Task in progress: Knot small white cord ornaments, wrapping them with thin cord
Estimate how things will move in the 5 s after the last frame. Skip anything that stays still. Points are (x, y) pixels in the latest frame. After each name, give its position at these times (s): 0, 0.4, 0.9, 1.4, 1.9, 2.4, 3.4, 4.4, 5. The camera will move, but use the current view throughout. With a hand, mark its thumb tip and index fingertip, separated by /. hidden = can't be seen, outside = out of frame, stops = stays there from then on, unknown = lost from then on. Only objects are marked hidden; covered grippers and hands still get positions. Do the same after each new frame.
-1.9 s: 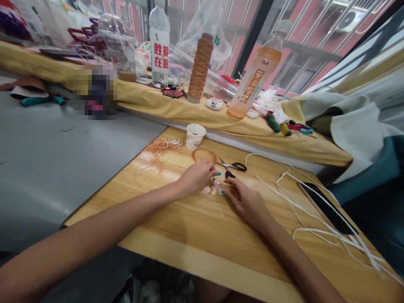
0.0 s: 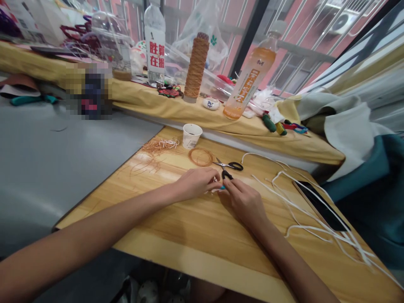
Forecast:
yellow tweezers: (239, 183) (248, 182) (240, 184) (242, 185) (265, 189) (272, 185) (260, 194) (259, 195) (253, 209)
small white knotted ornament: (217, 188) (214, 176) (223, 184) (225, 187) (231, 195) (231, 201) (225, 196) (223, 197) (224, 193)
left hand: (221, 185)/(219, 181) (213, 174)/(220, 174) (220, 180)/(223, 180) (221, 185)/(223, 186) (226, 193)/(238, 192) (229, 199)/(233, 195) (218, 192)/(226, 197) (215, 191)/(224, 198) (219, 191)/(225, 194)
right hand: (225, 188)/(221, 183) (238, 182)/(234, 181) (229, 184)/(228, 194) (232, 183)/(229, 188) (275, 173)/(260, 158) (255, 175)/(253, 173) (233, 192)/(236, 192) (231, 191)/(236, 193) (232, 194)/(233, 200)

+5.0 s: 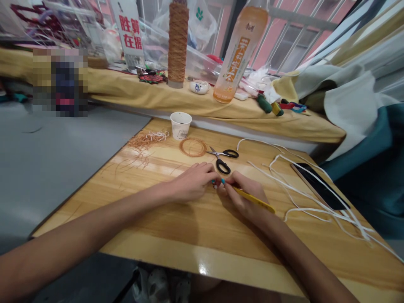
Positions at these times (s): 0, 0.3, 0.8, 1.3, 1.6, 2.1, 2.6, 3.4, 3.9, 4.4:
yellow tweezers: (249, 197) (261, 198) (263, 194) (253, 204) (252, 205) (251, 207) (248, 214) (249, 211) (266, 207) (249, 203)
small white knotted ornament: (218, 183) (221, 177) (221, 174) (219, 177) (220, 179) (220, 179) (219, 181) (218, 180) (218, 175) (220, 176)
right hand: (226, 183)/(228, 189) (231, 181)/(231, 185) (233, 176)/(236, 177) (229, 183)/(229, 190) (227, 185)/(227, 191) (227, 186)/(227, 192) (226, 187)/(225, 196) (224, 186)/(224, 192) (233, 181)/(230, 181) (228, 179)/(219, 173)

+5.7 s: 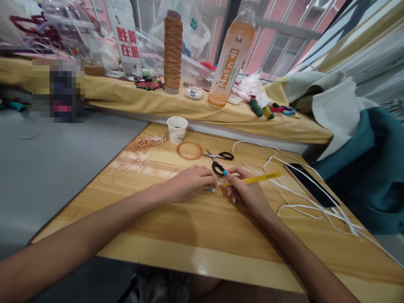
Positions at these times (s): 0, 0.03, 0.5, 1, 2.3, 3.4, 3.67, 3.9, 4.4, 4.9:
yellow tweezers: (254, 179) (254, 179) (248, 184) (247, 193) (247, 185) (322, 165) (343, 171) (237, 180) (226, 186) (226, 186)
small white knotted ornament: (214, 188) (214, 188) (213, 188) (214, 188) (214, 189) (268, 161) (277, 154) stops
short white cord: (295, 195) (295, 195) (295, 195) (295, 195) (295, 195) (295, 195) (295, 195) (295, 195) (290, 193) (260, 207)
long white cord: (326, 212) (326, 212) (326, 212) (326, 212) (326, 212) (326, 212) (326, 212) (326, 212) (326, 212) (341, 216)
left hand: (212, 185)/(215, 189) (212, 185)/(215, 190) (211, 186)/(216, 192) (209, 186)/(214, 191) (209, 187)/(214, 191) (203, 178)/(215, 174) (204, 176)/(214, 172) (207, 179)/(214, 174) (213, 187)/(220, 182) (213, 186)/(218, 177)
right hand: (225, 172)/(225, 177) (224, 172)/(225, 177) (219, 176)/(220, 179) (221, 178)/(221, 182) (218, 177)/(219, 182) (283, 151)/(285, 156) (311, 148)/(312, 151) (261, 164)/(254, 155) (273, 172)/(272, 178) (255, 170)/(246, 171)

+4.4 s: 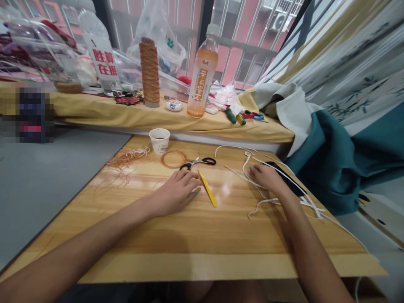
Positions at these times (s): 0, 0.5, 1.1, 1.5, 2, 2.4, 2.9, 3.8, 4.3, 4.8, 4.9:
small white knotted ornament: (248, 154) (248, 154) (248, 154) (245, 159) (249, 155) (246, 163) stops
short white cord: (265, 188) (240, 204) (238, 204) (238, 204) (238, 204) (238, 204) (247, 195) (179, 188) (193, 187) (189, 176) (189, 168)
long white cord: (309, 205) (295, 201) (279, 196) stops
right hand: (250, 171)/(251, 176) (233, 171)/(226, 173) (256, 154)/(248, 150) (249, 160)/(246, 161) (253, 156)/(248, 155) (259, 159)/(251, 154) (276, 190)/(267, 187) (220, 137)/(216, 124) (221, 151)/(232, 149) (208, 158)/(208, 157) (208, 158)/(209, 158)

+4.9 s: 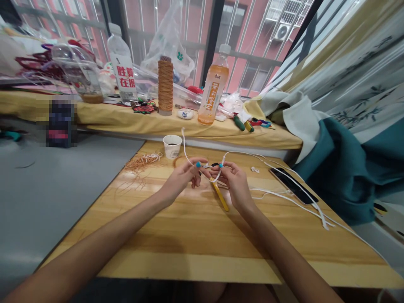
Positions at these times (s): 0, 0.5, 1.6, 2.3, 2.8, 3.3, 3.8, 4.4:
short white cord: (203, 174) (196, 196) (197, 219) (212, 210) (198, 202) (197, 172) (199, 165) (216, 165)
left hand: (207, 174)/(211, 170) (193, 152)/(197, 169) (207, 180)/(203, 188) (202, 176)/(207, 174) (190, 169)/(193, 171) (180, 161)/(182, 162) (184, 162)/(183, 162) (201, 179)/(199, 179)
right hand: (220, 164)/(221, 164) (213, 168)/(213, 166) (205, 174)/(200, 175) (202, 176)/(201, 182) (194, 187)/(193, 185) (199, 185)/(202, 189) (214, 169)/(218, 173) (233, 157)/(233, 158)

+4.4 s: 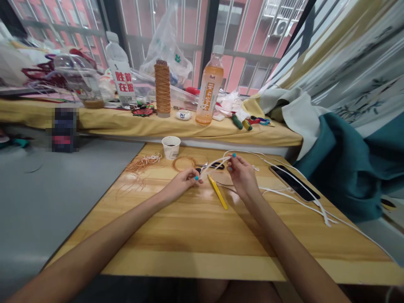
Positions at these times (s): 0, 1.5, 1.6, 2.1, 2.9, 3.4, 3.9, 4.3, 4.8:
short white cord: (213, 164) (207, 178) (205, 180) (207, 175) (205, 169) (208, 171) (212, 175) (216, 182) (212, 196)
left hand: (200, 178)/(198, 178) (200, 175)/(201, 172) (199, 174)/(200, 173) (206, 181)/(202, 185) (205, 174)/(204, 167) (206, 176)/(206, 182) (207, 190)/(208, 195) (213, 201)/(218, 208) (202, 192)/(212, 189)
right hand: (230, 156)/(231, 157) (210, 169)/(209, 167) (207, 171)/(206, 169) (216, 170)/(210, 168) (216, 165)/(214, 157) (220, 161)/(214, 163) (224, 160)/(217, 160) (219, 163)/(213, 167) (204, 175)/(204, 183)

